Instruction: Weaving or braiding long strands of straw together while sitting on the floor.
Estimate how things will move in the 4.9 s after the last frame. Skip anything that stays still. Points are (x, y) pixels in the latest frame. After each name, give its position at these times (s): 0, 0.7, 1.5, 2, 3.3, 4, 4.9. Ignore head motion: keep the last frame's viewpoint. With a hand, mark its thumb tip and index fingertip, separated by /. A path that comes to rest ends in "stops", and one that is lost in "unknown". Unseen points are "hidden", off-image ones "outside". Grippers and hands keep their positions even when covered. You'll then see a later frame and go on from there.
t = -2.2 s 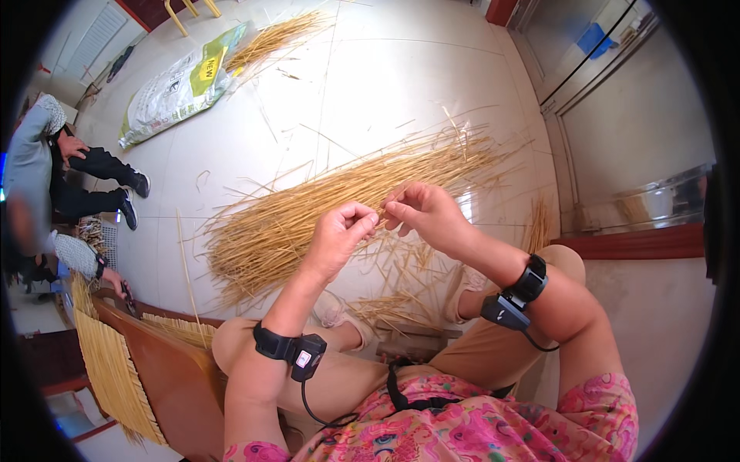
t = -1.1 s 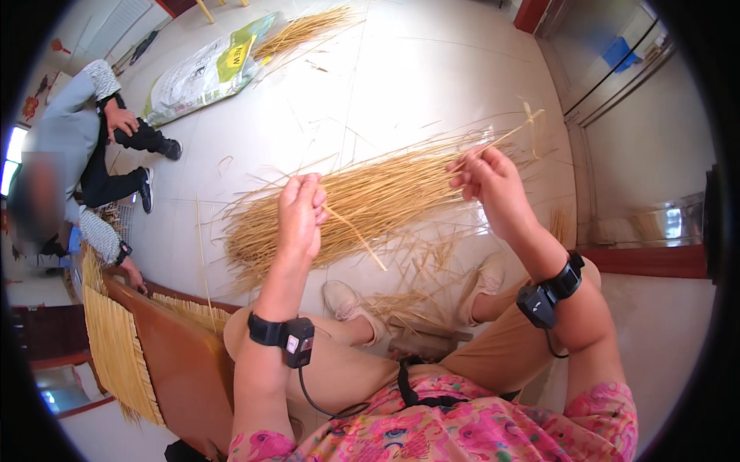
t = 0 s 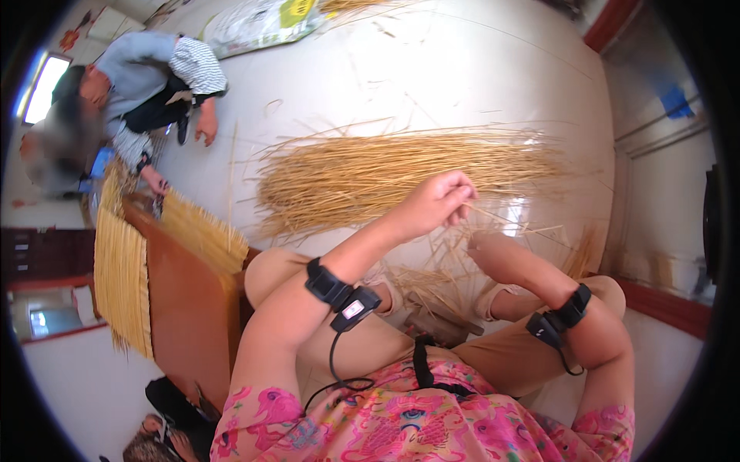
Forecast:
thin straw stalk: (491, 215) (494, 191) (492, 184) (443, 143) hidden hidden hidden
long straw stalk: hidden hidden hidden hidden hidden (417, 103) (592, 144)
left hand: (468, 191)/(475, 192) (482, 202)/(480, 201) (476, 204)/(470, 201) (436, 155)/(428, 143) (371, 186)/(372, 184) (296, 124)/(299, 118) (475, 165)/(478, 158)
right hand: (472, 254)/(474, 249) (507, 171)/(489, 187) (530, 155)/(516, 166) (478, 227)/(477, 243) unknown

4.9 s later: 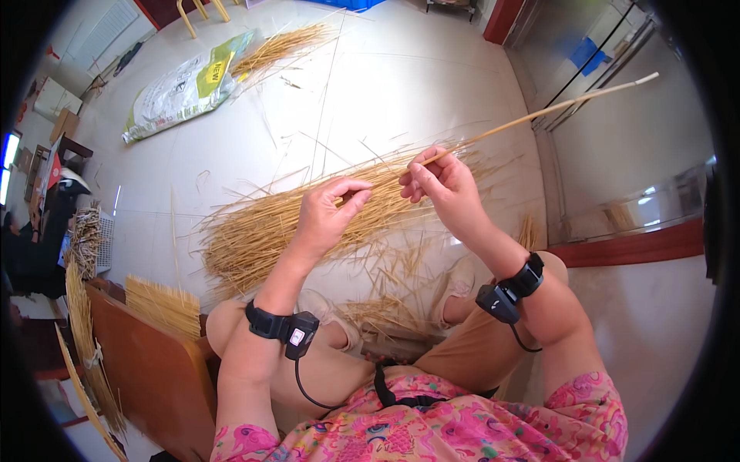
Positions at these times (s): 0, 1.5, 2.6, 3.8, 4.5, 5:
long straw stalk: (474, 139) (472, 158) (470, 152) (421, 188) (408, 193) (425, 160)
left hand: (367, 196)/(369, 189) (356, 182)/(361, 183) (361, 199)/(364, 200) (356, 177)/(356, 183) (401, 209)/(397, 211) (388, 209)/(388, 207)
right hand: (416, 164)/(413, 168) (401, 183)/(399, 188) (394, 183)/(395, 190) (410, 188)/(412, 193) unknown

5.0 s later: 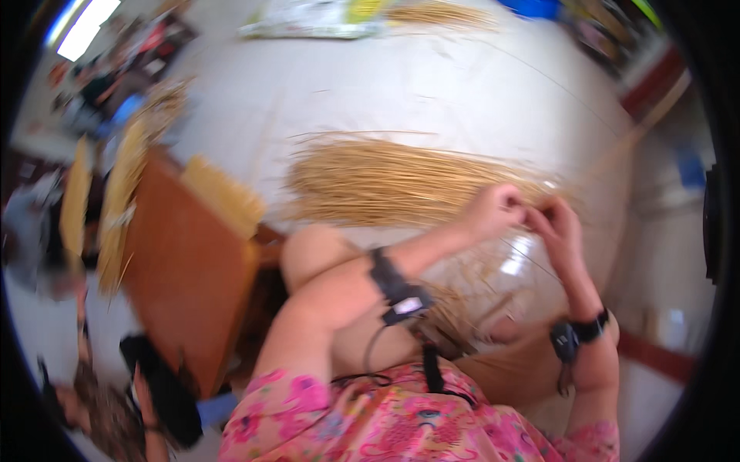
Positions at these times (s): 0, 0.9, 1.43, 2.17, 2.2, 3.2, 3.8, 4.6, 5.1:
long straw stalk: (572, 187) (605, 184) (576, 186) (581, 189) (582, 190) (561, 184) (584, 188) stops
left hand: (523, 210)/(522, 208) (487, 270)/(489, 263) (519, 226)/(521, 227) (490, 173)/(492, 179) (487, 173)/(488, 179) (512, 225)/(512, 226) (466, 167)/(466, 171) (525, 229)/(524, 233) (522, 236)/(521, 239)
right hand: (530, 209)/(534, 211) (571, 201)/(571, 198) (557, 201)/(555, 197) (558, 198)/(554, 197) (561, 196)/(557, 196) (534, 208)/(534, 210) (567, 190)/(565, 190) (553, 207)/(551, 209) (551, 213)/(549, 213)

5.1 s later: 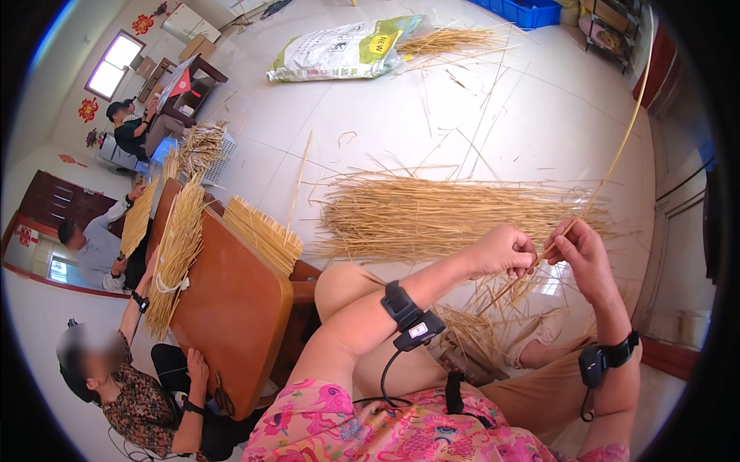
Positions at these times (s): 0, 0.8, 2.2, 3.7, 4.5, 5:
long straw stalk: (587, 206) (570, 208) (570, 207) (575, 211) (569, 202) (568, 202)
left hand: (532, 261)/(532, 264) (523, 260)/(522, 264) (520, 262)/(521, 263) (521, 249)/(523, 255) (517, 259)/(517, 260) (517, 260)/(514, 258)
right hand: (558, 236)/(556, 236) (550, 237)/(543, 237) (545, 238)/(541, 237) (562, 231)/(555, 229) (538, 237)/(539, 238) (538, 239)/(539, 240)

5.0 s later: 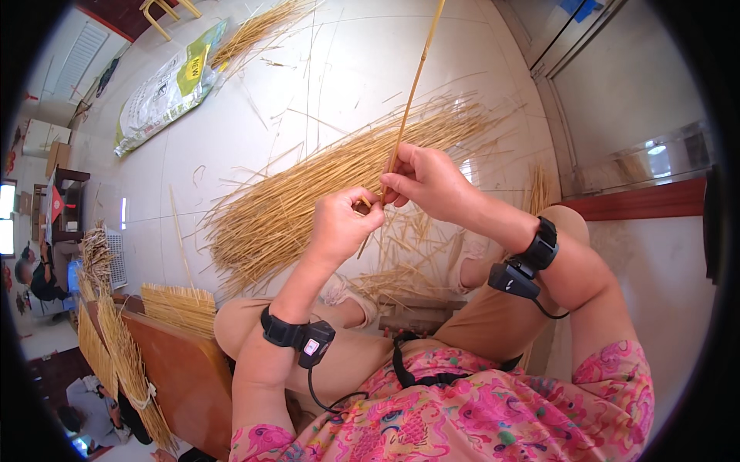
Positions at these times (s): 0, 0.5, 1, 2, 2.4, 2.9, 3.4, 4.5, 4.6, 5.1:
left hand: (381, 209)/(378, 208) (375, 205)/(375, 205) (375, 205)/(375, 206) (381, 212)/(382, 213) (377, 216)/(380, 214) (381, 215)/(382, 216) (359, 194)/(358, 193) (367, 197)/(365, 193) (373, 199)/(369, 195) (369, 200)/(369, 200)
right hand: (387, 177)/(390, 178) (386, 176)/(387, 176) (391, 167)/(391, 171) (386, 181)/(389, 180) (387, 182)/(389, 182) (386, 183)/(389, 184) (401, 156)/(396, 154) (389, 170)/(387, 168) (391, 166)/(389, 164) (384, 171)/(385, 170)

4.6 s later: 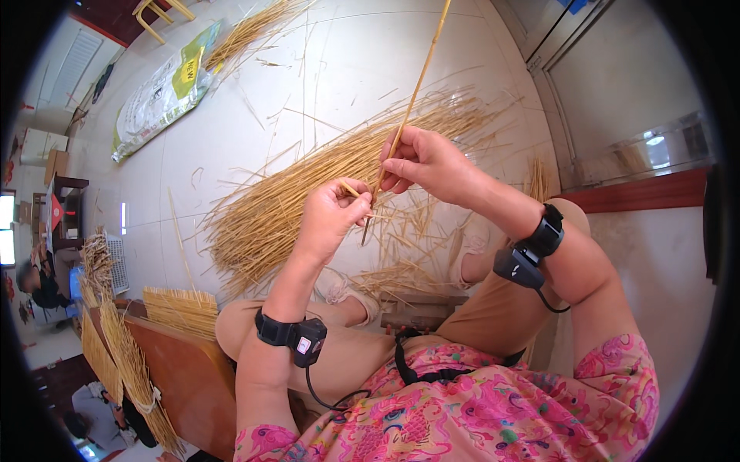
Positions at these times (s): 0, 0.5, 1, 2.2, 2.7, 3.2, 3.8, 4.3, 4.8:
long straw stalk: (406, 119) (404, 116) (418, 89) (481, 76) (471, 97) (437, 108) (437, 113) (424, 151) (445, 136)
left hand: (370, 196)/(366, 192) (366, 196)/(366, 197) (397, 259)/(399, 248) (318, 174)/(317, 147) (316, 174)/(316, 158) (322, 180)/(323, 172) (325, 176)/(329, 168) (380, 177)/(377, 172) (326, 152)/(332, 154)
right hand: (388, 162)/(386, 160) (381, 168)/(381, 166) (411, 138)/(416, 133) (393, 119)/(378, 133) (408, 116)/(398, 123) (421, 118)/(418, 127) (421, 118)/(420, 125) (396, 161)/(398, 162) (397, 152)/(402, 159)

